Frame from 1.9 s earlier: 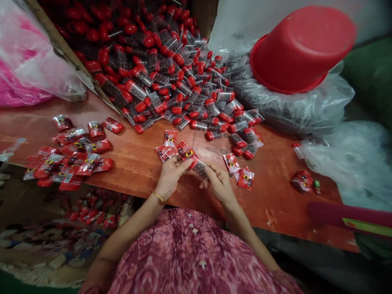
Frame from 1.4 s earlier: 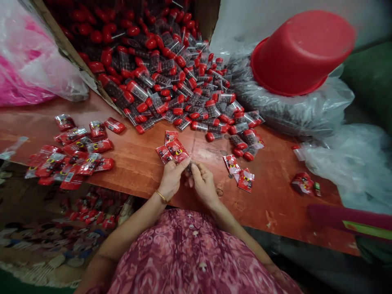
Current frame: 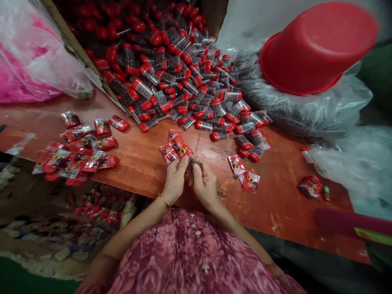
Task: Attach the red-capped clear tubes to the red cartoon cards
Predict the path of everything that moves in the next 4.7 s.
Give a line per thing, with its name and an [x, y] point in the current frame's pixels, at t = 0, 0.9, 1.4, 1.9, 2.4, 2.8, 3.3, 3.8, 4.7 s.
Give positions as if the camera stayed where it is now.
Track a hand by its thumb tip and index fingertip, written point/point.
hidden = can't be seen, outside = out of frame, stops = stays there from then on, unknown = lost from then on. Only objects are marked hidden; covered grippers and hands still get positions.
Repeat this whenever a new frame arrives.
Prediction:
red-capped clear tube: [190, 163] [214, 160] [216, 165] [213, 165] [213, 163] [205, 165] [199, 162] [205, 163] [210, 158]
red cartoon card sleeve: [181, 147] [211, 159] [213, 163] [212, 163] [213, 161] [206, 156] [176, 132] [202, 155] [199, 167]
left hand: [187, 157]/[192, 161] [208, 166]/[211, 156] [207, 171]/[208, 161] [203, 168]/[209, 161] [202, 169]/[206, 162] [204, 156]/[203, 162] [171, 131]/[173, 139] [196, 153]/[199, 152] [197, 165]/[194, 170]
right hand: [194, 165]/[189, 163] [209, 165]/[207, 155] [211, 169]/[205, 168] [206, 170]/[205, 169] [206, 169]/[204, 169] [198, 170]/[196, 169] [195, 170]/[193, 173] [203, 164]/[201, 166] [213, 159]/[210, 152]

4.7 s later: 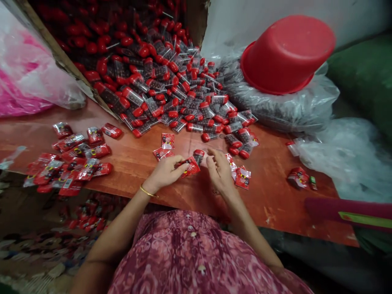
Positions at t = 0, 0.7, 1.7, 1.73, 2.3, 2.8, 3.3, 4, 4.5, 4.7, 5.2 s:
red-capped clear tube: [201, 158] [199, 155] [207, 170] [206, 170] [194, 168] [194, 172] [195, 164] [186, 157] [179, 154] [177, 160] [173, 158]
red cartoon card sleeve: [191, 167] [181, 160] [179, 158] [179, 158] [181, 158] [182, 161] [182, 159] [177, 156] [169, 153] stops
left hand: [189, 165]/[186, 171] [188, 165]/[186, 161] [177, 154]/[176, 159] [178, 155]/[176, 159] [184, 157]/[180, 160] [184, 159]/[181, 162] [190, 160]/[185, 159] [189, 159]/[187, 160] [180, 156]/[180, 157] [178, 156]/[175, 156] [176, 156]/[176, 160]
right hand: [204, 159]/[201, 152] [188, 157]/[184, 159] [205, 169]/[207, 168] [203, 170]/[206, 168] [191, 168]/[194, 170] [191, 169]/[193, 174] [190, 163]/[191, 164] [187, 163]/[190, 162] [180, 160]/[184, 164] [176, 165]/[180, 167] [175, 164]/[180, 167]

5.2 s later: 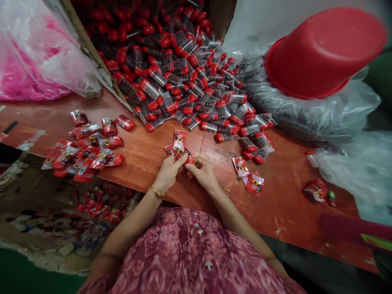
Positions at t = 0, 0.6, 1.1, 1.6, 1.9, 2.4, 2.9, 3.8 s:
red-capped clear tube: [186, 156] [189, 168] [173, 159] [120, 141] stops
red cartoon card sleeve: [180, 150] [188, 165] [172, 157] [120, 140] stops
red-capped clear tube: [224, 137] [224, 137] [224, 137] [222, 136] [210, 150] [207, 157] stops
left hand: [190, 155]/[189, 158] [194, 169]/[190, 164] [178, 165]/[177, 162] [126, 147]/[123, 149] [127, 139]/[120, 133] [177, 157]/[179, 155] [183, 160]/[186, 161] [183, 156]/[186, 152]
right hand: [188, 162]/[191, 166] [188, 151]/[187, 153] [173, 171]/[174, 151] [208, 137]/[218, 129] [197, 159]/[201, 147] [202, 168]/[199, 161] [194, 168]/[191, 164] [196, 160]/[192, 158]

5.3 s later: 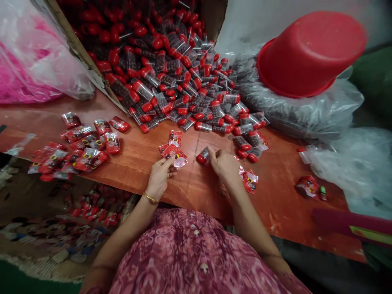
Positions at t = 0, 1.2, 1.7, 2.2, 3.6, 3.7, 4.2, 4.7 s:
red-capped clear tube: [205, 155] [203, 170] [200, 175] [199, 175] [189, 168] [190, 168] [182, 158] [153, 156]
red cartoon card sleeve: [171, 154] [184, 160] [186, 162] [185, 164] [174, 156] [176, 157] [175, 152] [152, 155]
left hand: [179, 155]/[176, 161] [184, 154]/[183, 158] [187, 157]/[186, 163] [185, 156]/[185, 161] [191, 160]/[186, 155] [194, 163]/[191, 157] [187, 158]/[189, 162] [159, 157]/[163, 163]
right hand: [207, 149]/[214, 156] [202, 174]/[196, 167] [192, 184]/[194, 166] [192, 183]/[194, 164] [192, 168]/[191, 167] [195, 166]/[193, 170] [189, 159]/[187, 162] [159, 162]/[170, 164]

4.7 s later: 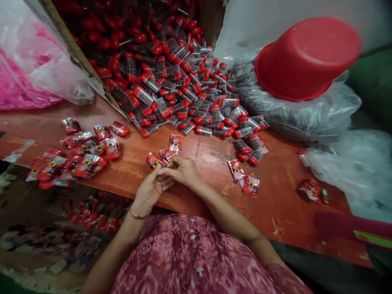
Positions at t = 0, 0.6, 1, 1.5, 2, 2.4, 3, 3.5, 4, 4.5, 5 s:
red-capped clear tube: [155, 162] [120, 158] stops
red cartoon card sleeve: [154, 161] [121, 157] stops
red-capped clear tube: [204, 131] [204, 155] [205, 157] [208, 157] [206, 156] [210, 167] [204, 179] [203, 181] [204, 180] [202, 181] [203, 185]
red cartoon card sleeve: [168, 156] [168, 156] [168, 156] [188, 161] [181, 162] [182, 159] [189, 163] [188, 164] stops
left hand: [160, 162]/[164, 169] [184, 168]/[183, 163] [179, 162]/[181, 162] [185, 165]/[183, 167] [183, 159]/[180, 162] [181, 158]/[179, 160] [189, 165]/[185, 172] [187, 161]/[185, 168] [187, 161]/[184, 169] [189, 166]/[184, 175] [187, 161]/[183, 170]
right hand: [160, 168]/[171, 170] [202, 159]/[202, 153] [201, 162]/[205, 153] [191, 159]/[194, 171] [200, 158]/[199, 158] [207, 170]/[207, 169] [200, 182]/[199, 181] [200, 185]/[200, 184] [202, 184]/[200, 183] [199, 184]/[199, 183] [200, 189]/[199, 187]

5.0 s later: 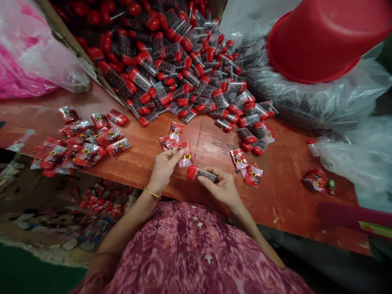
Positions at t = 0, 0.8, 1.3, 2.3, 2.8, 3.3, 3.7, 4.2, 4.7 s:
red-capped clear tube: [202, 174] [198, 173] [200, 161] [144, 149] [120, 159] stops
red cartoon card sleeve: [184, 154] [186, 157] [189, 148] [145, 149] [121, 158] stops
red-capped clear tube: [224, 125] [224, 125] [224, 125] [224, 125] [208, 146] [207, 146] [209, 145] [209, 145] [213, 149]
red cartoon card sleeve: hidden hidden hidden [177, 152] [177, 152] [176, 149] [184, 146] stops
left hand: [186, 150]/[182, 159] [182, 149]/[183, 161] [197, 160]/[192, 155] [147, 147]/[155, 152] [178, 148]/[172, 142] [178, 148]/[181, 149] [185, 150]/[183, 145] [190, 150]/[185, 154] [183, 145]/[181, 150]
right hand: [198, 178]/[198, 176] [197, 174]/[195, 173] [199, 164]/[197, 162] [192, 139]/[193, 143] [212, 153]/[202, 146] [197, 158]/[193, 157] [191, 151]/[190, 158] [201, 149]/[197, 161] [214, 155]/[212, 148]

